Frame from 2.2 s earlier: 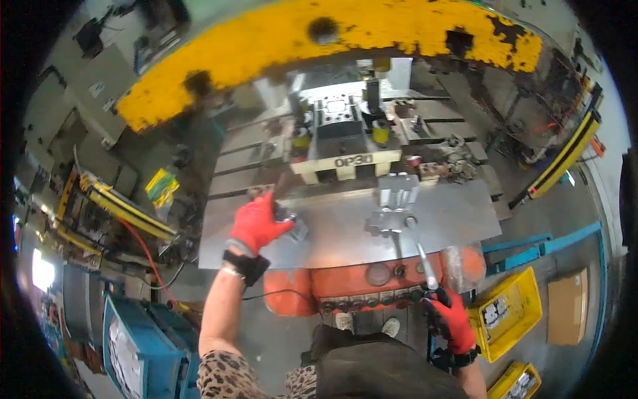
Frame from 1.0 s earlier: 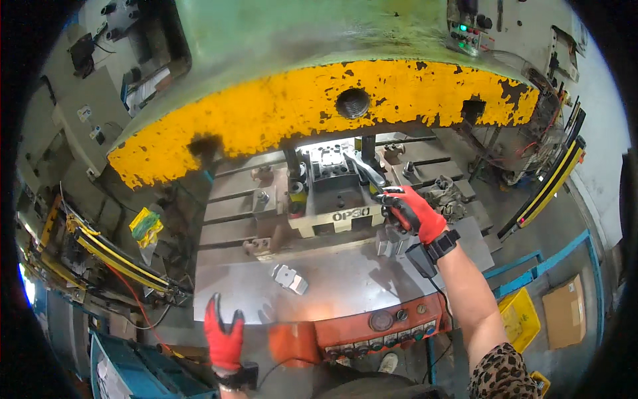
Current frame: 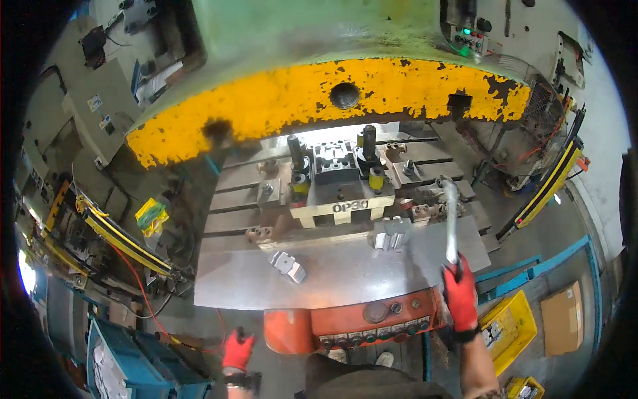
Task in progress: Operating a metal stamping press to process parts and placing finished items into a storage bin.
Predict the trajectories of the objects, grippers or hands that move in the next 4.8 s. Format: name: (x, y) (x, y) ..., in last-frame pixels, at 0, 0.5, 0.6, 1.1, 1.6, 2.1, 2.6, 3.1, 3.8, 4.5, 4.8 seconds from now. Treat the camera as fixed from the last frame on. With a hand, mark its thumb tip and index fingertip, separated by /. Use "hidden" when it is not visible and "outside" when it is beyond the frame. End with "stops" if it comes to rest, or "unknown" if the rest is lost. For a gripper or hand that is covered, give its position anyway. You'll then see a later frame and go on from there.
long metal gripping tongs: (452, 232) hidden hidden hidden hidden hidden (474, 333) (458, 279) (424, 267) (409, 223) (356, 177)
silver sheet-metal bracket: (333, 155) (333, 155) (333, 155) (333, 155) (333, 155) (333, 155) (304, 203) (272, 258) (281, 265) stops
silver sheet-metal bracket: hidden hidden hidden hidden hidden hidden hidden hidden hidden (370, 185) (329, 153)
left hand: (254, 338)/(244, 331) (280, 318)/(283, 313) (280, 320)/(283, 314) (280, 323)/(283, 318) (260, 321)/(250, 317) (332, 154)/(305, 149) (339, 134)/(332, 120) (278, 269)/(258, 232) (288, 281)/(270, 247) (256, 297)/(236, 275) (253, 308)/(234, 290)
right hand: (446, 271)/(454, 252) (457, 306)/(456, 297) (454, 303)/(454, 295) (453, 303)/(453, 296) (453, 303)/(452, 295) (456, 339)/(461, 330) (460, 351)/(470, 342) (445, 323)/(454, 304) (424, 304)/(423, 289) (410, 258)/(407, 257) (357, 202)/(356, 203)

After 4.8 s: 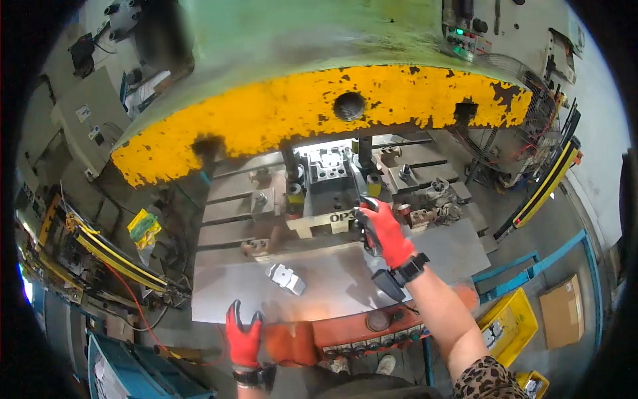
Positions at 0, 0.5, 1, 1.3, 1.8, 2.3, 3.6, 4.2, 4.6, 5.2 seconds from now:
long metal gripping tongs: (359, 185) (352, 180) (494, 271) hidden hidden hidden (486, 316) (444, 283) (419, 261) (371, 191)
silver sheet-metal bracket: (329, 160) (327, 163) (327, 163) (327, 163) (327, 163) hidden (332, 160) (287, 275) stops
left hand: (258, 322)/(237, 304) (256, 326)/(236, 309) (266, 354)/(255, 344) (286, 333)/(282, 323) (282, 333)/(280, 324) (285, 341)/(284, 332) (339, 163)/(314, 152) (293, 282)/(274, 251) (292, 287)/(274, 253) (264, 312)/(242, 290)
right hand: (361, 210)/(360, 211) (359, 211)/(366, 204) (475, 301)/(483, 291) (463, 310)/(462, 304) (455, 304)/(452, 298) (457, 303)/(455, 297) (468, 347)/(478, 338) (434, 323)/(440, 305) (420, 290)/(422, 286) (372, 220)/(372, 221)

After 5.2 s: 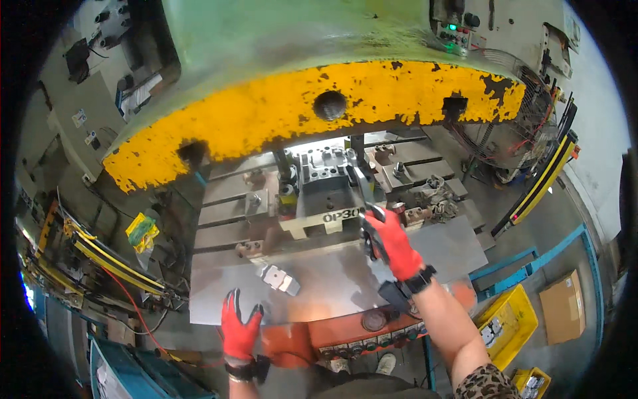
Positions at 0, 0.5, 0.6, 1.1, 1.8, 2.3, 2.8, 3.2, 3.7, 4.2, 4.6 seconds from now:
long metal gripping tongs: (364, 191) (344, 175) (345, 175) (357, 181) hidden hidden hidden (473, 302) (479, 334) (475, 282) (436, 277)
silver sheet-metal bracket: (329, 160) (318, 162) (318, 162) (321, 163) (321, 163) (321, 163) (321, 163) (321, 163) (303, 205) (282, 254) (284, 278)
left hand: (260, 313)/(237, 291) (254, 323)/(232, 303) (249, 323)/(226, 302) (227, 343)/(208, 329) (278, 334)/(277, 325) (280, 334)/(281, 326) (270, 342)/(265, 336) (279, 202)/(258, 196) (331, 149)/(319, 147) (295, 263)/(269, 226) (290, 284)/(268, 256)
right hand: (365, 219)/(365, 220) (342, 198)/(348, 200) (342, 199)/(349, 201) (373, 219)/(380, 199) (454, 304)/(455, 297) (451, 303)/(453, 295) (453, 306)/(451, 301) (462, 322)/(464, 316) (463, 355)/(475, 347) (461, 317)/(466, 305) (428, 315)/(435, 300)

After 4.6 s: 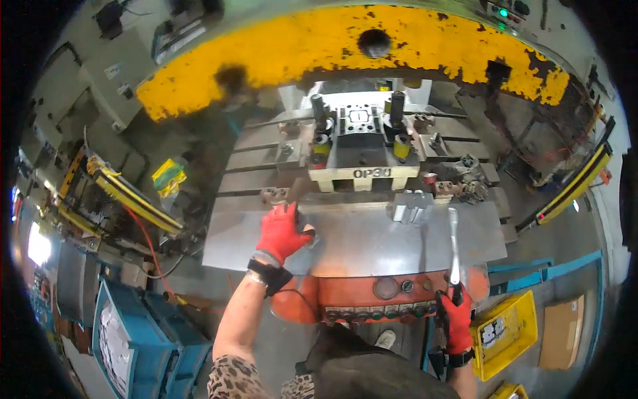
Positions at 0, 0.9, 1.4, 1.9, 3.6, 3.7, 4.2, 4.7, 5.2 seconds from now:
long metal gripping tongs: (455, 257) (406, 169) (384, 143) (378, 142) hidden hidden hidden hidden (497, 310)
silver sheet-metal bracket: hidden (374, 130) (359, 121) (356, 120) (356, 120) (356, 120) (356, 120) (359, 121) (363, 122)
left hand: (309, 237)/(292, 204) (281, 256)/(264, 233) (274, 266)/(258, 244) (283, 268)/(266, 246) (294, 292)/(294, 285) (295, 293)/(294, 286) (287, 204)/(273, 191) (377, 116)/(355, 112) (364, 124)/(339, 115)
right hand: (439, 295)/(449, 281) (401, 204)/(402, 202) (376, 163)/(380, 168) (380, 170)/(388, 166) (465, 290)/(464, 283) (466, 290)/(465, 283) (464, 306)/(465, 300) (469, 338)/(471, 335) (482, 331)/(484, 328)

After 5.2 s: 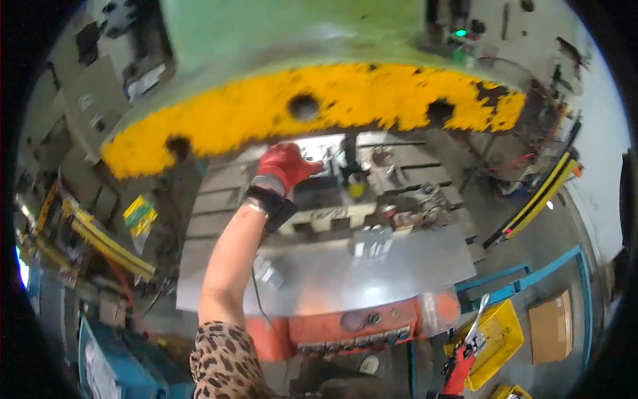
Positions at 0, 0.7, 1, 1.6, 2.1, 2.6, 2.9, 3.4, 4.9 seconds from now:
long metal gripping tongs: (475, 324) (431, 290) (396, 268) (368, 211) (337, 183) (346, 189) (463, 279) hidden (450, 344)
silver sheet-metal bracket: (318, 164) (269, 269) stops
silver sheet-metal bracket: hidden hidden hidden (331, 176) (313, 160) (314, 161) (314, 161) (314, 161) hidden
left hand: (318, 166)/(295, 158) (273, 276)/(255, 243) (260, 288)/(238, 260) (249, 305)/(230, 283) (248, 314)/(229, 291) (244, 317)/(225, 296) (236, 342)/(222, 329) (266, 328)/(260, 315) (331, 153)/(308, 156)
right hand: (462, 346)/(464, 343) (421, 327)/(429, 312) (398, 300)/(403, 292) (368, 246)/(367, 248) (334, 204)/(336, 210) (354, 224)/(364, 217) (443, 312)/(457, 298) (438, 309)/(437, 303) (440, 354)/(446, 349)

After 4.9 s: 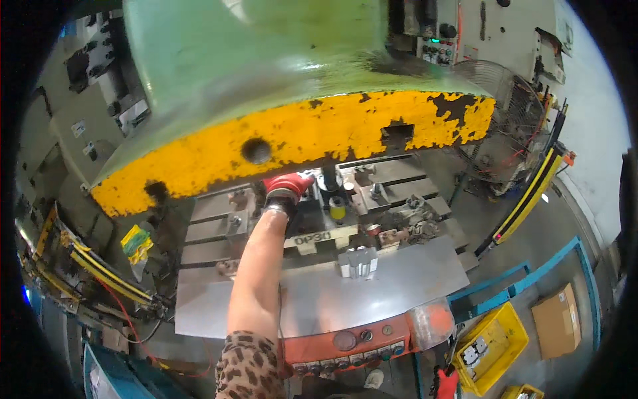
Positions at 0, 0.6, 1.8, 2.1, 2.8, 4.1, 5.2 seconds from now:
long metal gripping tongs: (451, 353) (473, 314) (380, 279) (338, 221) (317, 198) hidden hidden
silver sheet-metal bracket: hidden (267, 237) (253, 292) stops
silver sheet-metal bracket: hidden hidden (352, 247) (305, 189) (295, 183) stops
left hand: (311, 178)/(290, 181) (274, 254)/(256, 219) (232, 318)/(210, 297) (234, 326)/(214, 306) unknown
right hand: (441, 364)/(447, 358) (455, 346)/(465, 336) (383, 313)/(386, 311) (342, 253)/(342, 255) (319, 225)/(323, 228) (433, 316)/(432, 311) (435, 338)/(439, 332)

